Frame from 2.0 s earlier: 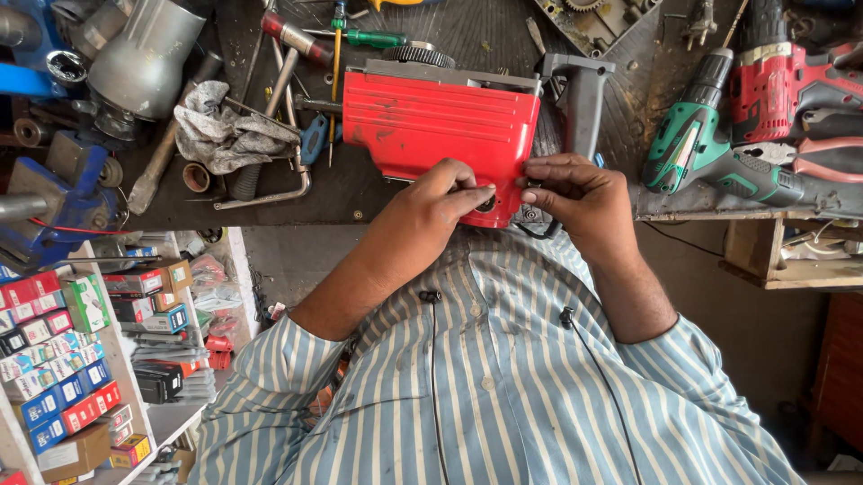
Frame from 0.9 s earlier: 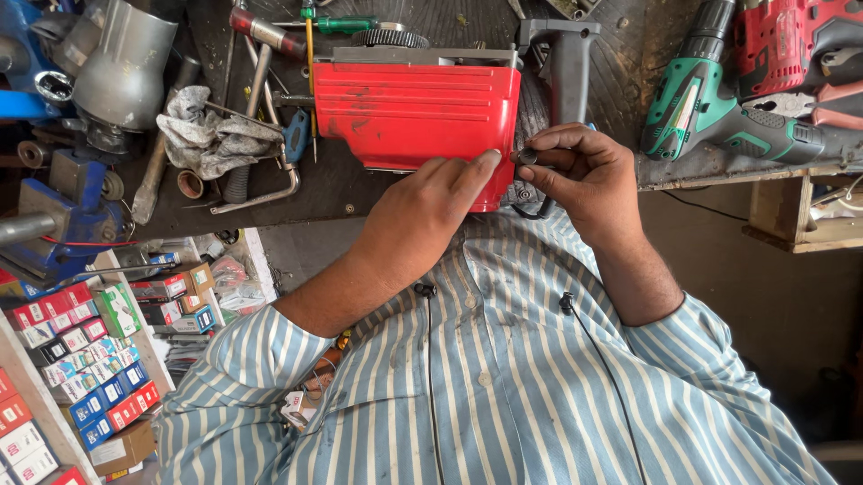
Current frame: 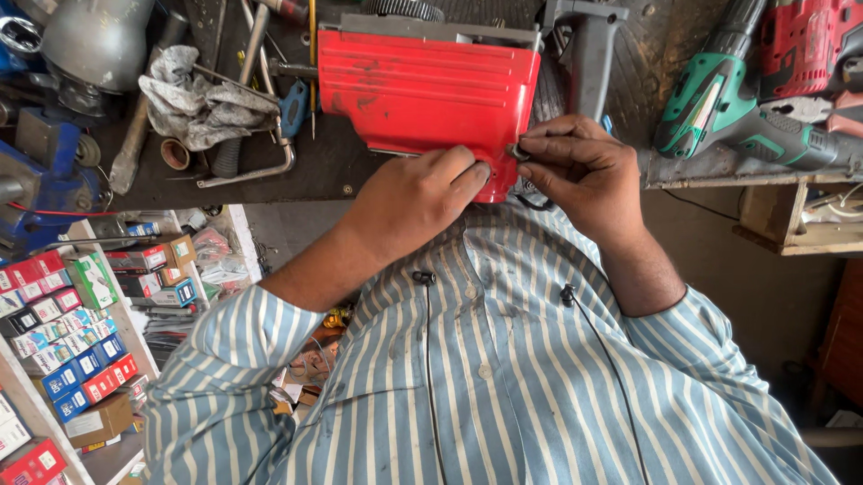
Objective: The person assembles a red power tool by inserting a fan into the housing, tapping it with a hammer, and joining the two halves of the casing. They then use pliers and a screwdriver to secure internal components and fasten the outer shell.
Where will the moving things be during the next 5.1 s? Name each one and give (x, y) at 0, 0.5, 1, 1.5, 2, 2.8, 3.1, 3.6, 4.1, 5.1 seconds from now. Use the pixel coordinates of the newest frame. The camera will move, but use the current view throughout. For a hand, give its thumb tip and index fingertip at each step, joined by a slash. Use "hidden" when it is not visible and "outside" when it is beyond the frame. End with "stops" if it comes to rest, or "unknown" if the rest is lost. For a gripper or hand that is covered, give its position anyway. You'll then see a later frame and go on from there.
red power tool body: (440, 94) (435, 97) (444, 88) (442, 79) (443, 76) (446, 85) stops
small black round cap: (519, 152) (524, 157) (546, 136) (480, 163) (481, 159) (481, 164) stops
left hand: (464, 188)/(476, 167) (466, 184)/(474, 171) (486, 154)/(480, 139) (453, 181)/(444, 168) (474, 186)/(474, 164) (476, 184)/(474, 168) (476, 186)/(478, 166) (475, 189)/(476, 167) (481, 185)/(476, 171) (473, 189)/(475, 169)
right hand: (526, 169)/(526, 144) (528, 173)/(535, 159) (548, 152)/(560, 140) (504, 172)/(496, 163) (498, 167)/(498, 145) (505, 179)/(493, 161) (504, 178)/(493, 161) (501, 181)/(489, 157) stops

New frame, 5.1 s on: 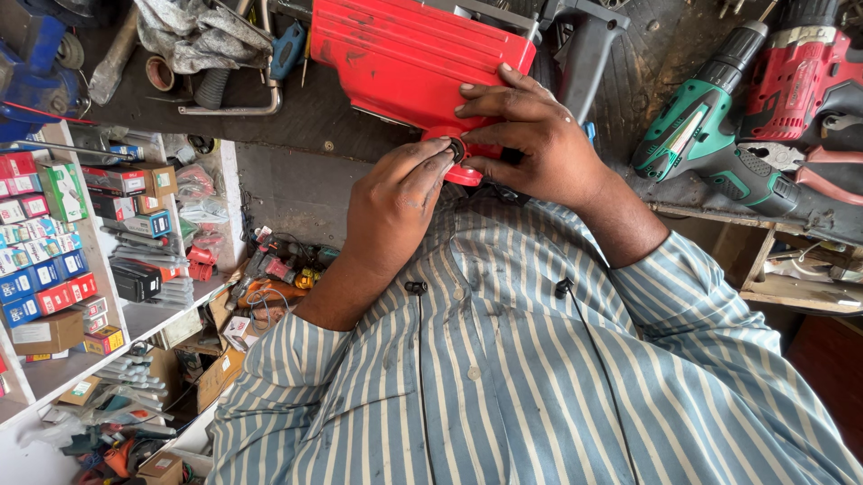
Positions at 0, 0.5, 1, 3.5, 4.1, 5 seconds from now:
green-handled screwdriver with yellow shaft: (307, 44) (307, 44) hidden outside (356, 167) (368, 203)
left hand: (444, 169)/(449, 149) (446, 172)/(446, 150) (449, 171)/(444, 150) outside (348, 200)/(309, 149) (415, 253)/(410, 194)
right hand: (469, 169)/(468, 143) (468, 171)/(466, 142) (469, 168)/(467, 142) (461, 163)/(472, 155) (460, 163)/(470, 150) (452, 166)/(470, 142)

